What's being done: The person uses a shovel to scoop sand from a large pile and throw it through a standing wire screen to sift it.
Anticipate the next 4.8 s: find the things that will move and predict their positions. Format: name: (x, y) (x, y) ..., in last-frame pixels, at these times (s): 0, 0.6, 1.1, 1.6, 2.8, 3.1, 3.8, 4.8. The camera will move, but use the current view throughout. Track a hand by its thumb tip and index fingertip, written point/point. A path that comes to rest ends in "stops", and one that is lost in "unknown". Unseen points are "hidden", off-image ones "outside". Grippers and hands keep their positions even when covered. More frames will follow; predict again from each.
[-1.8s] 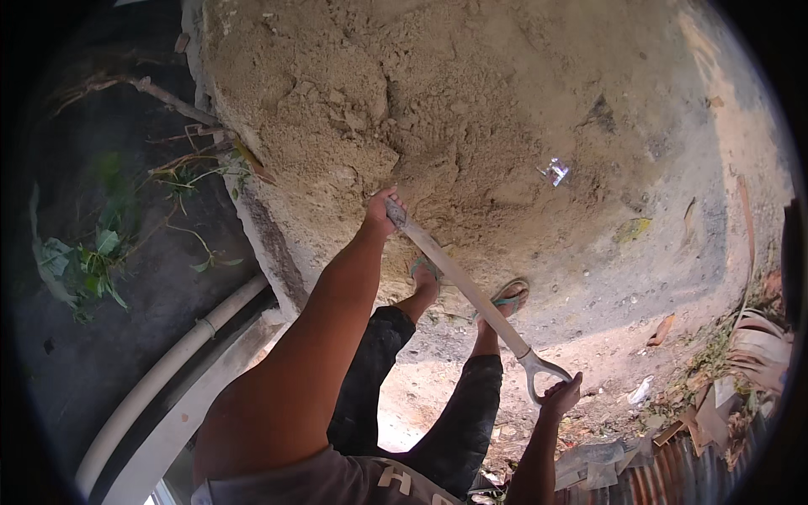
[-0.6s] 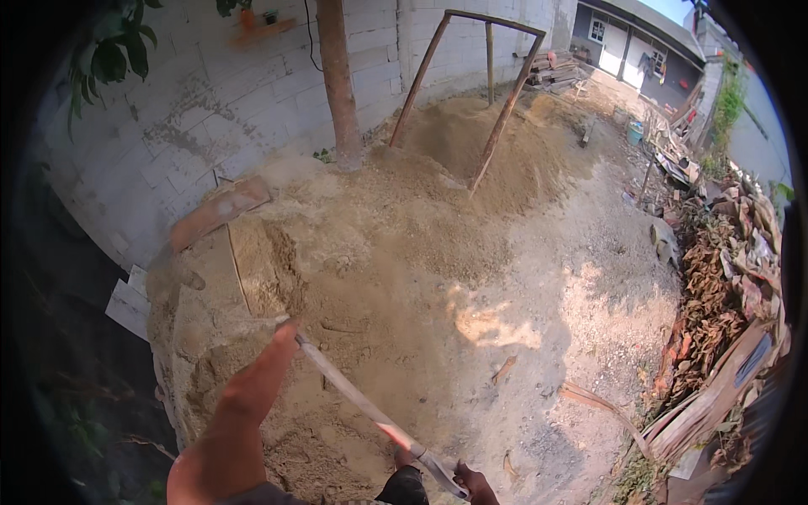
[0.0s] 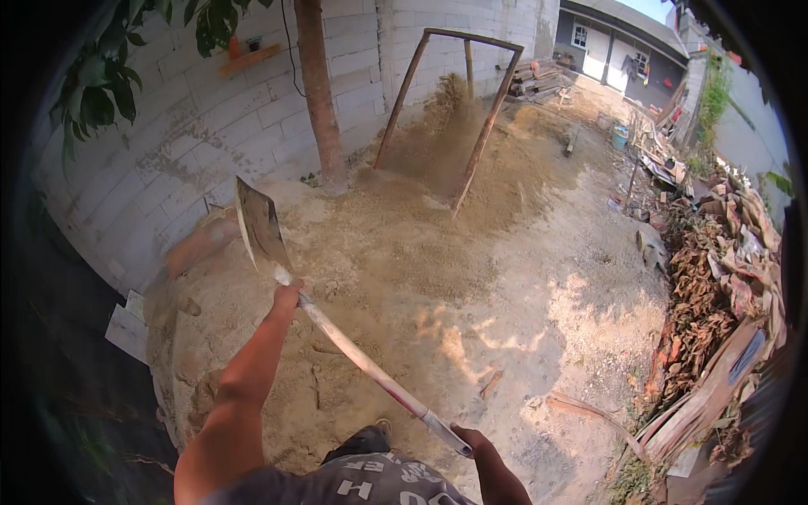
shovel with wooden D-grip handle: (333, 333) (407, 369) (401, 497) outside outside outside outside outside
left hand: (300, 283)/(299, 288) (363, 344)/(363, 347) (344, 492)/(348, 495) outside outside outside outside outside
right hand: (454, 426)/(452, 438) (555, 383)/(558, 394) (537, 422)/(544, 435) (437, 475)/(448, 478) outside outside outside outside

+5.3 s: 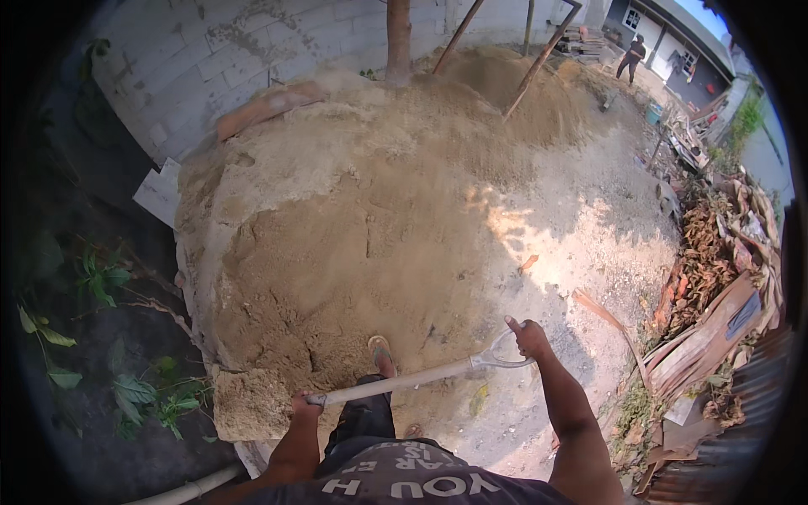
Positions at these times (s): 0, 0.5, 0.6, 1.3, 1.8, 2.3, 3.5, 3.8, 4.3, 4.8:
shovel with wooden D-grip handle: (361, 391) (387, 307) (398, 291) (465, 52) (454, 85) (404, 150) (424, 355) (418, 415) (396, 419) (364, 447)
left hand: (303, 392)/(304, 395) (331, 333)/(333, 335) (340, 322)/(343, 324) (453, 31)/(442, 35) (435, 58)/(433, 62) (390, 161)/(391, 158) (398, 416)/(403, 413) (355, 448)/(362, 449) (324, 412)/(331, 416) (307, 424)/(309, 430)
right hand: (508, 319)/(521, 337) (495, 224)/(513, 234) (499, 212)/(516, 222) (520, 131)/(508, 139) (537, 153)/(535, 172) (535, 146)/(548, 159) (422, 189)/(433, 192) (502, 283)/(511, 289) (539, 359)/(542, 370) (506, 430)/(504, 442)

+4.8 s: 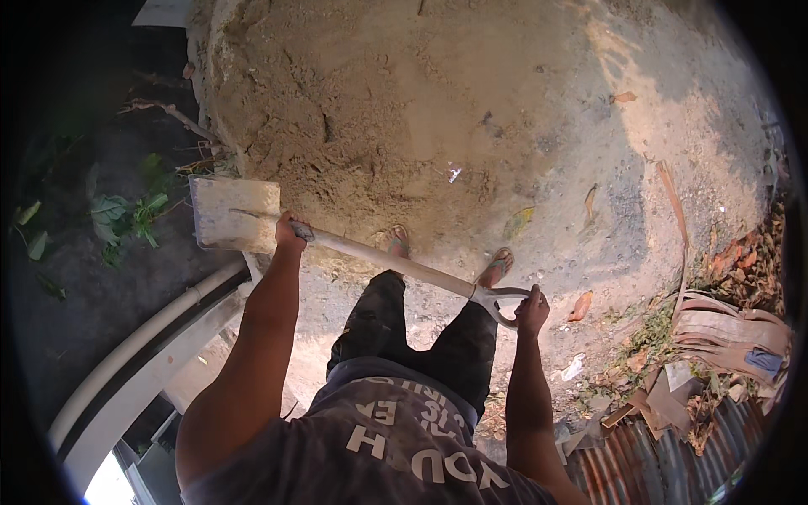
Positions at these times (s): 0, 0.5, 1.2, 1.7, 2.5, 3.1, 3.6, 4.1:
shovel with wooden D-grip handle: (351, 249) (512, 286) (385, 211) (413, 245) (397, 151) (500, 28) hidden hidden
left hand: (293, 210)/(293, 218) (494, 251)/(493, 254) (356, 178)/(356, 181) (373, 209)/(372, 216) (317, 200)/(323, 198) (379, 84)/(393, 88) unknown
right hand: (538, 284)/(529, 299) (626, 363)/(616, 374) (501, 268)/(495, 279) (579, 298)/(566, 309) (579, 11)/(593, 31) outside (679, 2)/(679, 11) unknown

